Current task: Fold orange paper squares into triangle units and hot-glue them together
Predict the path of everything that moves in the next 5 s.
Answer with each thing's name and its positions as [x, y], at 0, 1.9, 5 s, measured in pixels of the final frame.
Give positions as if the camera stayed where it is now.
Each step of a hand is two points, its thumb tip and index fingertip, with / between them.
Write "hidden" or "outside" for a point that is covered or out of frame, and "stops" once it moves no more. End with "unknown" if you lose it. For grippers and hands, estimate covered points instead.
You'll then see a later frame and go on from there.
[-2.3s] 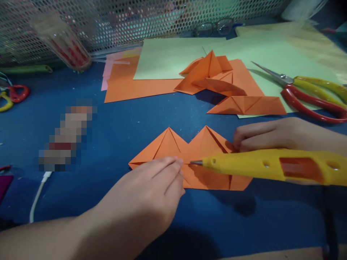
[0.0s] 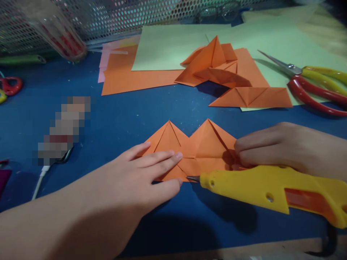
yellow hot glue gun: [274, 188] [286, 183] hidden
left hand: [152, 207]/[178, 187] [138, 214]/[172, 186] [140, 206]/[176, 186]
right hand: [247, 192]/[246, 177] [263, 177]/[270, 175] unknown

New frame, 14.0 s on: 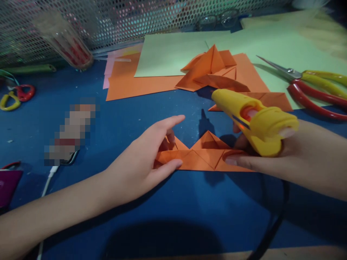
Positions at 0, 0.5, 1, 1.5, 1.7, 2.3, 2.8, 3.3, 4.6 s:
yellow hot glue gun: [253, 121] [252, 123] [244, 125] [243, 123] [243, 123] [241, 126] [241, 126] [244, 121] [262, 110]
left hand: [176, 156]/[185, 121] [167, 156]/[168, 144] [170, 150]/[170, 130] [188, 179]/[193, 172] [188, 181]/[193, 170] [191, 177]/[195, 166] [186, 175]/[195, 165] [180, 190]/[196, 169] [180, 163]/[192, 151]
right hand: [220, 153]/[221, 127] [220, 153]/[226, 132] [220, 156]/[228, 134] [221, 155]/[229, 134] [219, 155]/[229, 134] [222, 157]/[227, 137] [220, 155]/[226, 137] [221, 155]/[229, 132] [221, 157]/[226, 136]

